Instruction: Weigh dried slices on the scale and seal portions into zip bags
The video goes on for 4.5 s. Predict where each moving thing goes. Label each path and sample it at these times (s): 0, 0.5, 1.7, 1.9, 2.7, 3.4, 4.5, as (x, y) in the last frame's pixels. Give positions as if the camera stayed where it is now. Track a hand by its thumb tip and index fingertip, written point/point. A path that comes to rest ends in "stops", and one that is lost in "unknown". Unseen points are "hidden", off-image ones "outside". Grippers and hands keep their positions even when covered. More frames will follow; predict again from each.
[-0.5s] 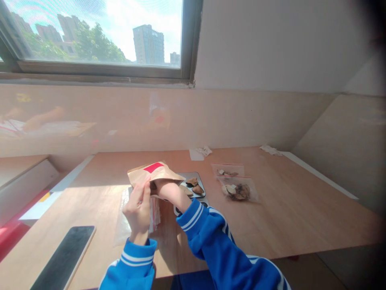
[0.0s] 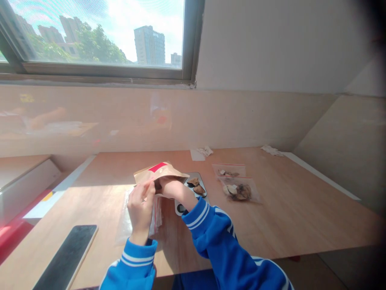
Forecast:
brown kraft paper pouch: (158, 175) (155, 176) (156, 161) stops
pale dried slice with dark rind: hidden (157, 177) (155, 137) (156, 136) (153, 131) (182, 165) (209, 168)
round dark dried slice: hidden hidden hidden hidden (160, 137) (185, 171) (190, 176)
left hand: (153, 186)/(153, 184) (146, 173)/(146, 174) unknown

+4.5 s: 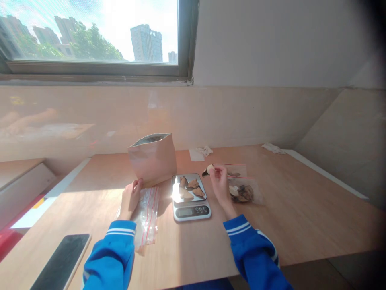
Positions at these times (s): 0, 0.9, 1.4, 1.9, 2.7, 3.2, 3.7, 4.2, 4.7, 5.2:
pale dried slice with dark rind: (209, 170) (217, 188) (218, 188) (219, 188) (219, 188) (219, 188) (215, 183) (211, 179) (186, 193) (188, 194)
tan dried slice: (186, 194) (186, 194) (186, 194) (186, 194) (186, 194) (187, 193) (210, 185) (213, 183) (216, 181) (216, 181)
left hand: (142, 181)/(142, 190) (134, 180)/(131, 178) (133, 181)/(132, 179) (134, 181)/(133, 179) (135, 183)/(135, 180) (143, 189)/(145, 186) (141, 187)/(142, 186) (144, 188)/(145, 186) (155, 193)/(160, 187) (171, 197)/(179, 184)
right hand: (212, 170)/(215, 169) (212, 185)/(211, 182) (211, 187)/(207, 180) (196, 193)/(192, 180) (196, 194)/(194, 181) (196, 196)/(192, 193) (215, 186)/(210, 180) (210, 185)/(208, 178) (193, 204)/(181, 199) (200, 196)/(189, 189)

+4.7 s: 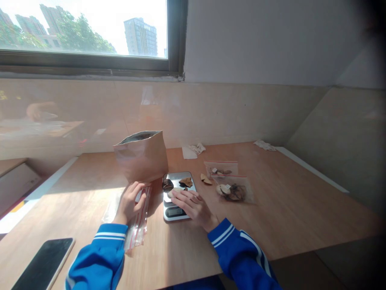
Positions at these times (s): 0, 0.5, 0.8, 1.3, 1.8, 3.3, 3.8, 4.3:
clear zip bag with red seal: hidden hidden hidden (135, 216) (141, 200) (152, 204) (152, 204) (153, 201)
stack of empty zip bags: (133, 216) (133, 216) (133, 216) (132, 222) (132, 228) (117, 225) stops
blackish dried slice: (183, 184) (183, 184) (183, 184) (183, 184) (183, 184) (181, 172) hidden hidden
orange-brown dried slice: (187, 182) (187, 182) (187, 182) (187, 182) (187, 182) (187, 182) (185, 181) (168, 175)
left hand: (144, 193)/(149, 187) (160, 197)/(169, 183) (153, 192)/(159, 182) (146, 215)/(145, 201) (147, 206)/(150, 195) (145, 193)/(143, 188) (144, 194)/(143, 188) (145, 193)/(143, 183)
right hand: (182, 204)/(169, 199) (190, 195)/(179, 189) (199, 190)/(191, 189) (204, 188)/(197, 190) (191, 196)/(185, 196) (188, 178)/(185, 177) (190, 182)/(183, 176) (178, 179)/(172, 173)

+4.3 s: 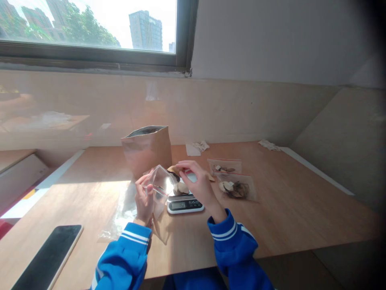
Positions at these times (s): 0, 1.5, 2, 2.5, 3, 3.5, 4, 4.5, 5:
clear zip bag with red seal: (158, 193) (154, 195) (156, 194) (159, 193) (179, 197) (188, 205) (189, 210) stops
pale dried slice with dark rind: (182, 188) hidden hidden hidden (186, 196) (195, 203) (199, 209) stops
right hand: (183, 173)/(177, 167) (177, 179)/(173, 176) (168, 175)/(170, 163) (162, 190)/(169, 183) (195, 184)/(187, 186) (210, 191)/(203, 192) (214, 195)/(207, 200) stops

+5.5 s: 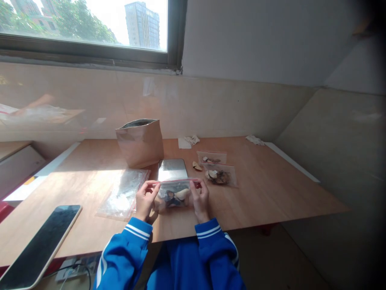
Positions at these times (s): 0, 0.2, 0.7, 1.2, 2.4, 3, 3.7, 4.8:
pale dried slice with dark rind: (183, 194) (182, 194) (179, 197) (181, 196) (180, 197) (180, 198) (179, 199) (178, 202)
left hand: (160, 186)/(158, 185) (160, 186)/(157, 185) (162, 187)/(160, 185) (164, 188)/(161, 188) (161, 186)/(159, 186) (165, 188)/(163, 186) (166, 189)/(165, 189) (170, 191)/(169, 191)
right hand: (193, 182)/(192, 184) (192, 182)/(191, 183) (185, 184)/(185, 184) (190, 183)/(188, 185) (186, 184)/(185, 184) (184, 186)/(184, 183) (183, 187)/(184, 187) (177, 190)/(177, 186)

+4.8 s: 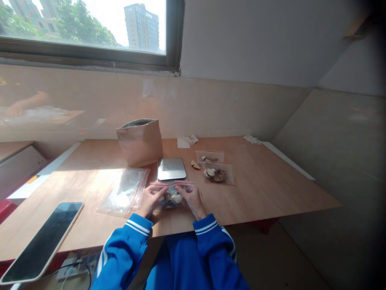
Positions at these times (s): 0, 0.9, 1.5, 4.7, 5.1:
clear zip bag with red seal: (172, 196) (173, 196) (173, 197) (170, 196) (196, 193)
pale dried slice with dark rind: (177, 198) (177, 198) (176, 199) (180, 200) (205, 198)
right hand: (176, 186)/(176, 183) (176, 188)/(175, 186) (175, 188)/(176, 190) (190, 183)/(183, 185) (215, 181)/(212, 177)

